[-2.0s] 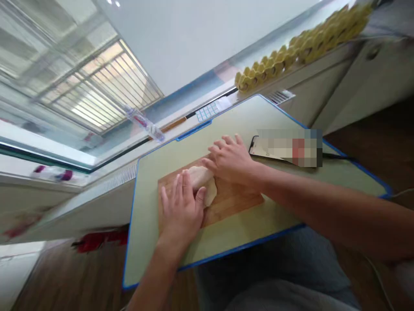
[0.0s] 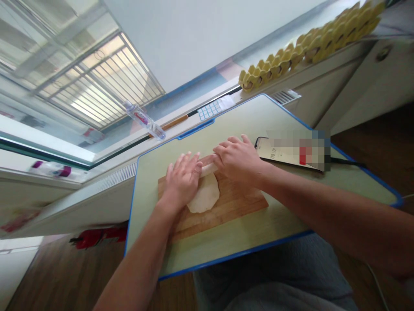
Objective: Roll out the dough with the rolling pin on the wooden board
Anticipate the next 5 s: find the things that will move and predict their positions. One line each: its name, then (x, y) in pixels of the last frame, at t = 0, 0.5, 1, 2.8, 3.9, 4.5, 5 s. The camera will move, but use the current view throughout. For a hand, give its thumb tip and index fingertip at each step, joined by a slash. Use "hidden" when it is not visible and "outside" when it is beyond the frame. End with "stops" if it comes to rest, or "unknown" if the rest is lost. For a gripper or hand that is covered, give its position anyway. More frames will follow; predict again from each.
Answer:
wooden rolling pin: (208, 168) (212, 178) (206, 168) (208, 176) (204, 174) (207, 180) (201, 175)
left hand: (199, 165)/(198, 155) (214, 190)/(200, 168) (194, 156)/(192, 148) (197, 171)/(192, 162) (193, 171)/(190, 163) (201, 181)/(191, 166) (201, 177)/(194, 166)
right hand: (213, 155)/(218, 159) (211, 157)/(215, 161) (215, 153)/(220, 158) (209, 166)/(210, 162) (207, 166)/(204, 162) (206, 169)/(208, 162) (205, 171)/(204, 164)

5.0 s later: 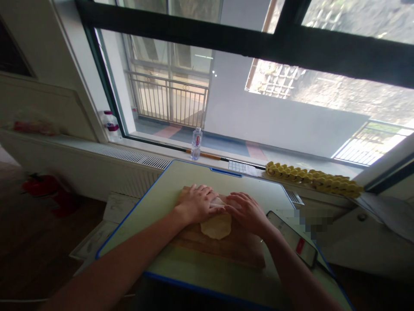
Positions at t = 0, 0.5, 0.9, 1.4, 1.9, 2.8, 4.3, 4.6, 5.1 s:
wooden rolling pin: (221, 206) (224, 198) (224, 198) (225, 200) (222, 199) (223, 203) (223, 200) (219, 213) (223, 202)
left hand: (225, 207)/(218, 196) (211, 233)/(225, 196) (209, 236)/(225, 200) (211, 224)/(219, 195) (221, 204)/(216, 188) (223, 200)/(215, 188) (224, 195)/(217, 186) (219, 232)/(210, 203) (222, 198)/(214, 187)
right hand: (227, 206)/(226, 200) (233, 206)/(232, 201) (232, 206)/(231, 202) (233, 207)/(232, 200) (233, 195)/(232, 198) (230, 203)/(236, 196) (231, 199)/(231, 196) (229, 226)/(233, 208) (232, 201)/(229, 196)

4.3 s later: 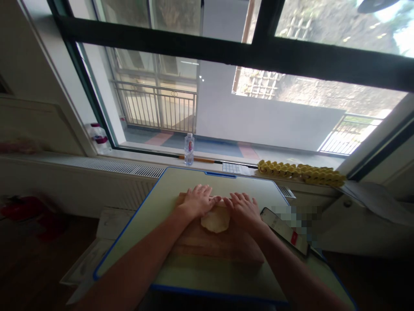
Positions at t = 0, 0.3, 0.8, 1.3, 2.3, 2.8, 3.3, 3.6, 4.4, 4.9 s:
wooden rolling pin: (219, 202) (217, 216) (220, 204) (219, 216) (219, 209) (221, 213) (220, 224) (219, 210) (220, 213) (219, 208)
left hand: (220, 198)/(213, 189) (218, 234)/(207, 207) (218, 200)/(210, 190) (216, 223)/(207, 204) (215, 209)/(211, 199) (216, 213)/(211, 200) (214, 243)/(207, 216) (215, 208)/(211, 196) (212, 209)/(211, 203) (212, 198)/(212, 191)
right hand: (227, 201)/(227, 197) (228, 227)/(230, 209) (228, 202)/(225, 198) (227, 225)/(233, 207) (229, 216)/(234, 203) (230, 221)/(235, 206) (230, 248)/(235, 222) (228, 212)/(232, 201) (229, 219)/(230, 206) (228, 206)/(230, 199)

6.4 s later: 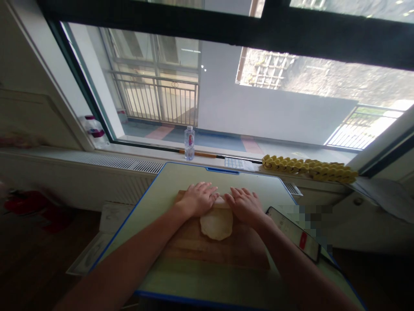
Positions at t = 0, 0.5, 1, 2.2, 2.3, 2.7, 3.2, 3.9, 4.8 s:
wooden rolling pin: (220, 201) (223, 211) (222, 206) (223, 214) (223, 214) (222, 210) (222, 214) (222, 212) (224, 215)
left hand: (218, 194)/(217, 187) (220, 204)/(219, 194) (219, 205)/(219, 197) (221, 238)/(220, 215) (222, 234)/(218, 211) (225, 216)/(217, 197) (225, 232)/(219, 207) (226, 218)/(220, 200) (221, 217)/(216, 200)
right hand: (227, 195)/(227, 191) (228, 200)/(228, 194) (227, 204)/(226, 196) (229, 199)/(231, 196) (229, 197)/(231, 197) (228, 201)/(228, 197) (230, 209)/(230, 201) (232, 206)/(232, 202) (232, 217)/(236, 201)

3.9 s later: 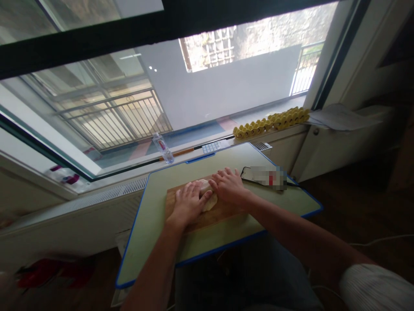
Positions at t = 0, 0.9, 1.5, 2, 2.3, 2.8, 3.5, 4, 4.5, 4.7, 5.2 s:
wooden rolling pin: (206, 190) (208, 192) (208, 202) (206, 197) (203, 192) (202, 187) (204, 194) (202, 189) (203, 192) (204, 195) (208, 202)
left hand: (208, 193)/(202, 183) (204, 194)/(199, 184) (202, 218)/(195, 201) (191, 209)/(194, 198) (190, 198)/(192, 193) (190, 178)/(189, 177) (191, 191)/(191, 185) (191, 182)/(192, 179) (192, 186)/(192, 182) (193, 190)/(192, 184) (197, 205)/(191, 193)
right hand: (210, 182)/(212, 180) (213, 190)/(215, 177) (219, 212)/(219, 192) (220, 197)/(217, 191) (216, 192)/(214, 187) (208, 178)/(208, 177) (210, 190)/(214, 179) (208, 182)/(210, 179) (208, 183)/(213, 179) (210, 189)/(215, 177) (216, 209)/(219, 189)

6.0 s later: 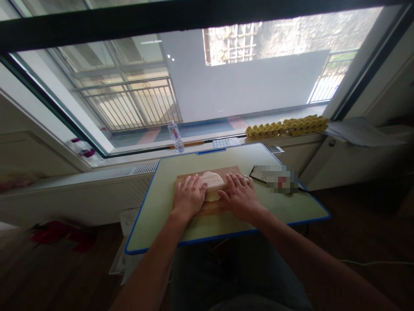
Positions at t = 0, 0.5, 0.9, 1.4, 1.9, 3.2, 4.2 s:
wooden rolling pin: (215, 187) (217, 193) (216, 189) (217, 196) (214, 185) (215, 189) (208, 179)
left hand: (205, 184)/(202, 178) (208, 196)/(201, 184) (206, 186)/(203, 180) (210, 207)/(203, 190) (206, 180)/(204, 176) (207, 188)/(200, 178) (204, 171)/(202, 170)
right hand: (220, 190)/(225, 175) (223, 204)/(229, 185) (216, 193)/(225, 176) (223, 211)/(229, 190) (216, 185)/(223, 172) (216, 191)/(222, 176) unknown

